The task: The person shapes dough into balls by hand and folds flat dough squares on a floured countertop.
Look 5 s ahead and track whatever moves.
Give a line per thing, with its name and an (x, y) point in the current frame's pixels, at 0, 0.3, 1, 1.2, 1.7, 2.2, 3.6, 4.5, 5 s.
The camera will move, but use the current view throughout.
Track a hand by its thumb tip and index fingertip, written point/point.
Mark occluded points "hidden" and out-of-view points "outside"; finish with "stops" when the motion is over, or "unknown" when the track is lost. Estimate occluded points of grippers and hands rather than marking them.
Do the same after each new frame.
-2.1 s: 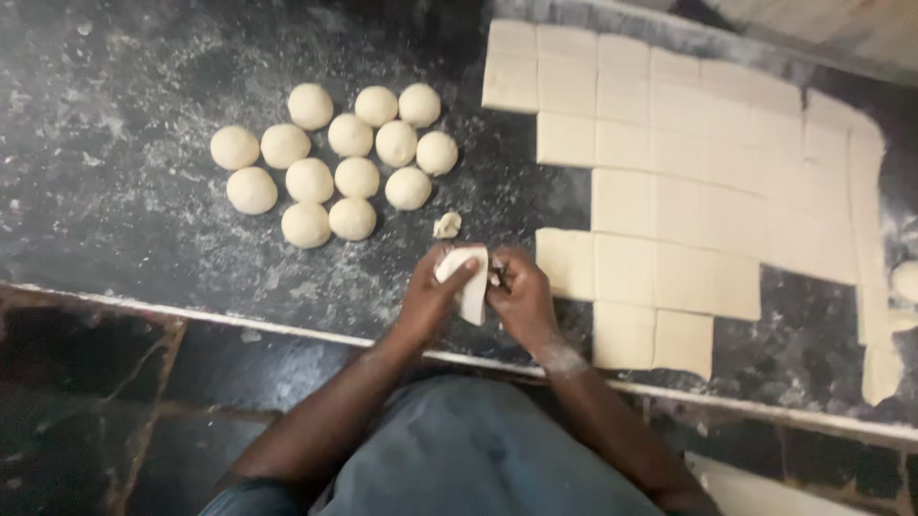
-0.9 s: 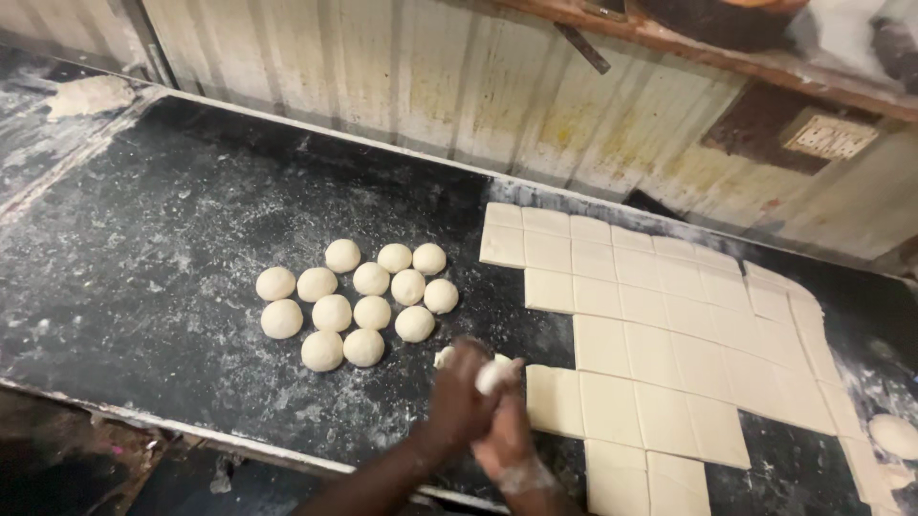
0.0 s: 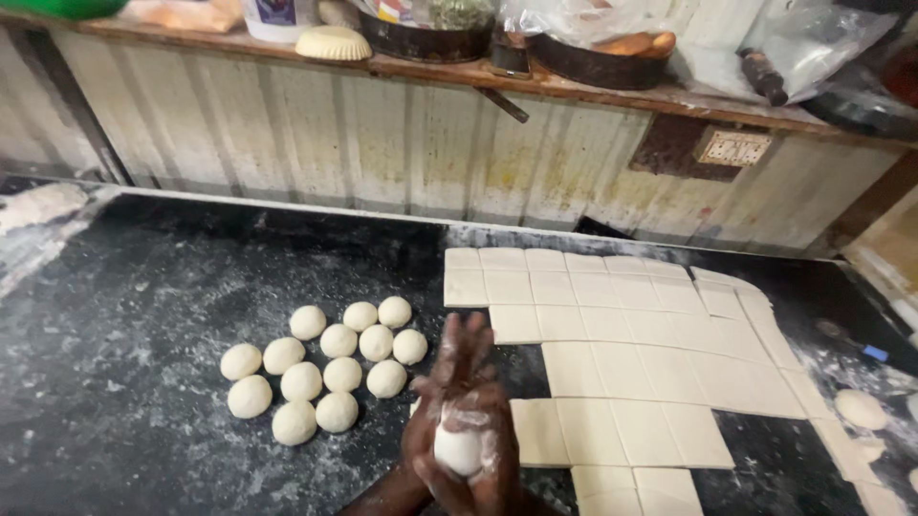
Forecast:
dough piece shaped into a ball: (458, 449) (449, 431) (443, 507) outside (388, 468) (480, 449) (475, 409) outside (426, 441)
left hand: (432, 375)/(480, 366) (423, 378)/(471, 373) (464, 506)/(460, 486) (460, 515)/(454, 503) (384, 433)/(393, 432) (459, 416)/(487, 402) (442, 376)/(476, 367) (427, 499)/(431, 508) (413, 419)/(429, 402)
right hand: (426, 438)/(440, 409) (418, 439)/(446, 393) (459, 508)/(463, 491) outside (487, 414)/(483, 400) (490, 424)/(476, 429) (475, 433)/(508, 391) (486, 502)/(478, 489) (445, 469)/(439, 433)

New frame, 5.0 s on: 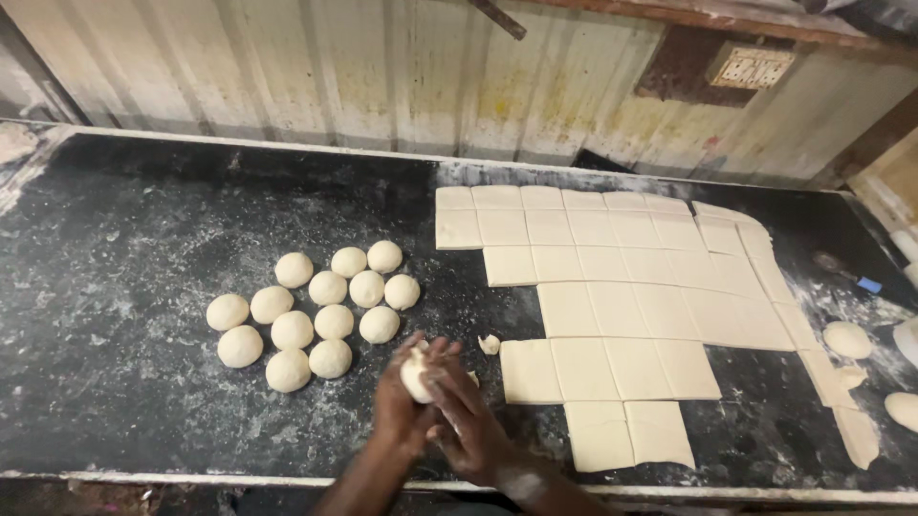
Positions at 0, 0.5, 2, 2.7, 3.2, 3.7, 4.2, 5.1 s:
dough piece shaped into a ball: (419, 376) (451, 409) (486, 349) (434, 432) (446, 333) (371, 357) stops
dough piece shaped into a ball: (529, 371) (529, 371) (529, 371) (529, 371) (529, 371) (529, 371) (529, 371) (480, 407)
left hand: (405, 355)/(421, 337) (405, 351)/(460, 315) (391, 297)/(483, 250) (382, 334)/(467, 325) (285, 384)/(302, 391) (390, 395)/(387, 385) (456, 401)/(456, 400) (457, 394)/(443, 375)
right hand: (436, 406)/(430, 371) (430, 422)/(441, 395) (444, 359)/(483, 312) (427, 460)/(415, 408) (391, 349)/(400, 310) (526, 409)/(532, 407) (519, 401)/(525, 385) (478, 429)/(495, 398)

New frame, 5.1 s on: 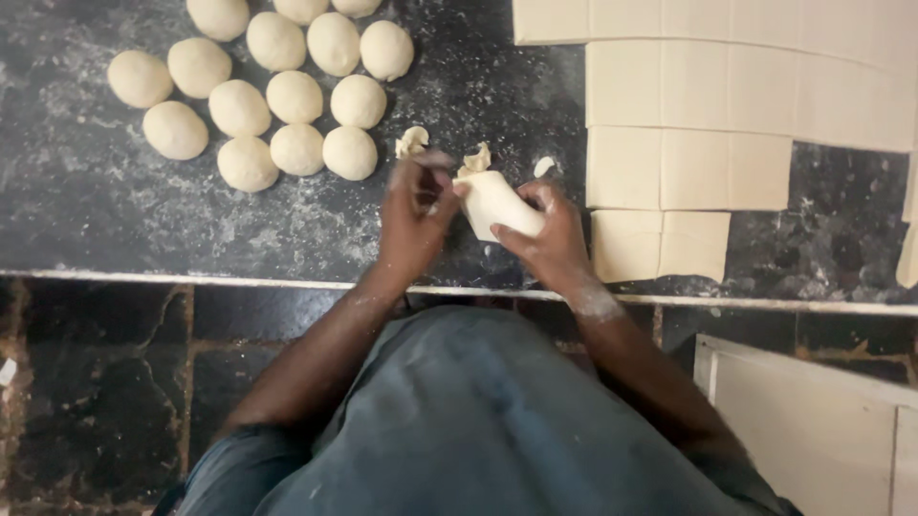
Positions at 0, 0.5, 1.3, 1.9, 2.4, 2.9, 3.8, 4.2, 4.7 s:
dough piece shaped into a ball: (498, 205) (471, 250) (467, 160) (437, 251) (357, 247) (466, 167) (449, 251) (457, 246) (519, 193)
small dough scrap: hidden hidden hidden hidden (528, 217) (497, 130) stops
left hand: (471, 193)/(452, 164) (478, 213)/(485, 207) (452, 141)/(445, 139) (439, 249)/(444, 227) (363, 194)/(375, 221) (447, 149)/(446, 107) (342, 134)/(464, 30) (290, 109)/outside (395, 138)/(537, 43)
right hand: (494, 229)/(516, 193) (463, 256)/(476, 161) (492, 177)/(497, 155) (441, 253)/(438, 237) (507, 230)/(498, 226) (481, 165)/(465, 136) (408, 267)/(437, 230) (434, 255)/(449, 221) (472, 206)/(513, 162)

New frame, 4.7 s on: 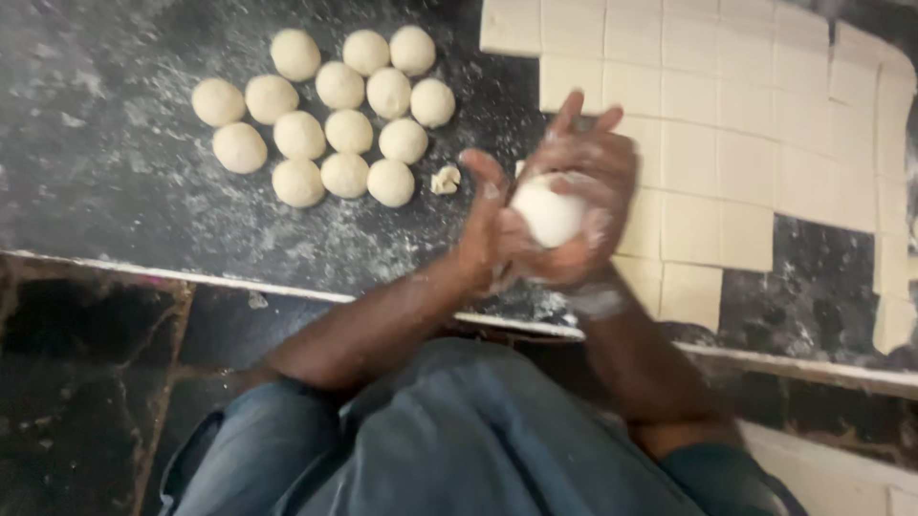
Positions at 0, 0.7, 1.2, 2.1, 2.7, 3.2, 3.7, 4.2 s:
dough piece shaped into a ball: (548, 209) (514, 196) (357, 268) (391, 259) (456, 278) (452, 276) (467, 222) (479, 206)
left hand: (448, 161)/(566, 104) (411, 133)/(533, 85) (317, 219)/(356, 226) (374, 214)/(405, 218) (479, 241)/(492, 248) (481, 262)/(484, 269) (431, 187)/(454, 178) (455, 198)/(468, 175)
right hand: (504, 222)/(542, 189) (466, 212)/(510, 154) (542, 202)/(545, 194) (522, 195)/(510, 179) (486, 256)/(470, 234) (498, 275)/(503, 267) (485, 249)/(488, 233) (476, 225)/(482, 183)

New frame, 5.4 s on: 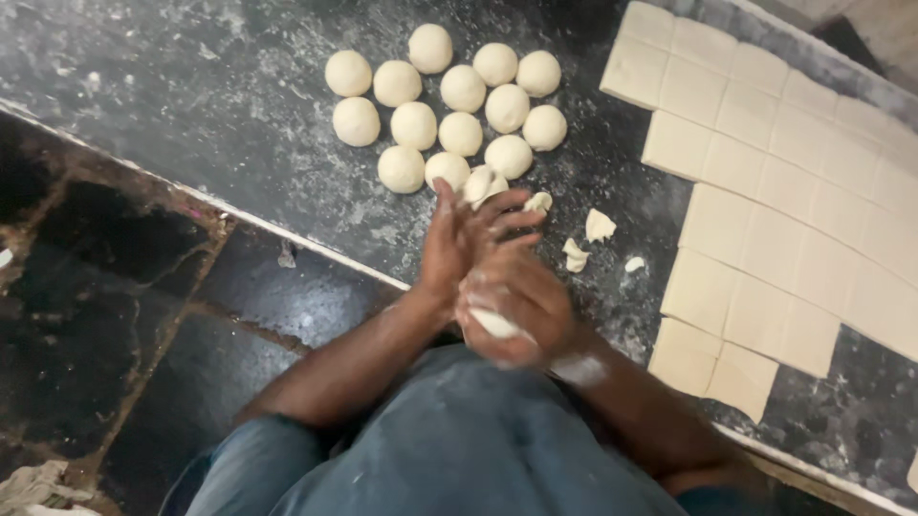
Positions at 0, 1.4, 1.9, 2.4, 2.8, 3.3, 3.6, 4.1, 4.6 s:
dough piece shaped into a ball: (496, 321) (430, 83) stops
dough piece shaped into a ball: (684, 357) (684, 357) (714, 353) (650, 318) (666, 326) (569, 299) (472, 229) (485, 234) (527, 209)
left hand: (436, 182)/(504, 185) (630, 307)/(624, 297) (624, 308)/(619, 299) (647, 315)/(632, 302) (663, 329)/(643, 289) (586, 275)/(580, 270) (494, 201)/(486, 215) (489, 194)/(490, 217) (542, 180)/(537, 189)
right hand: (457, 308)/(471, 287) (678, 365)/(680, 356) (711, 374)/(714, 369) (673, 342)/(713, 317) (649, 336)/(670, 317) (587, 319)/(632, 261) (585, 274)/(596, 265) (580, 253)/(579, 240) (536, 228)/(562, 211)

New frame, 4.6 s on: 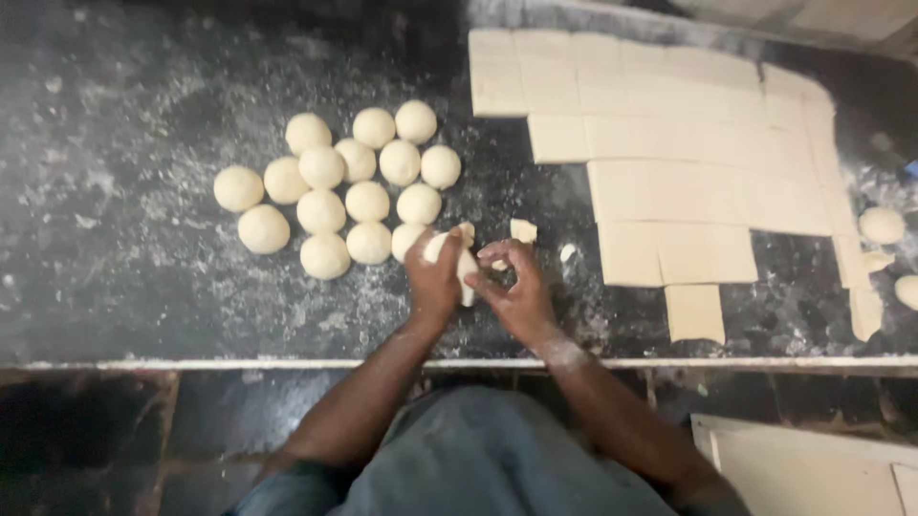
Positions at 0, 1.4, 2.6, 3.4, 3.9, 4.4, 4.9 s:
dough piece shaped into a ball: (453, 262) (479, 296) (518, 272) (665, 186) (471, 218) stops
flat dough square: (558, 138) (558, 138) (558, 138) (558, 138) (558, 138) (541, 168) (441, 297)
left hand: (456, 233)/(456, 241) (397, 206)/(501, 132) (404, 224)/(512, 157) (385, 267)/(411, 274) (448, 299)/(446, 300) (500, 282)/(499, 272) (420, 278)/(415, 268)
right hand: (468, 276)/(484, 254) (447, 313)/(469, 272) (449, 329)/(487, 282) (573, 279)/(592, 187) (589, 182)/(586, 181) (552, 158)/(553, 158) (494, 298)/(489, 278)

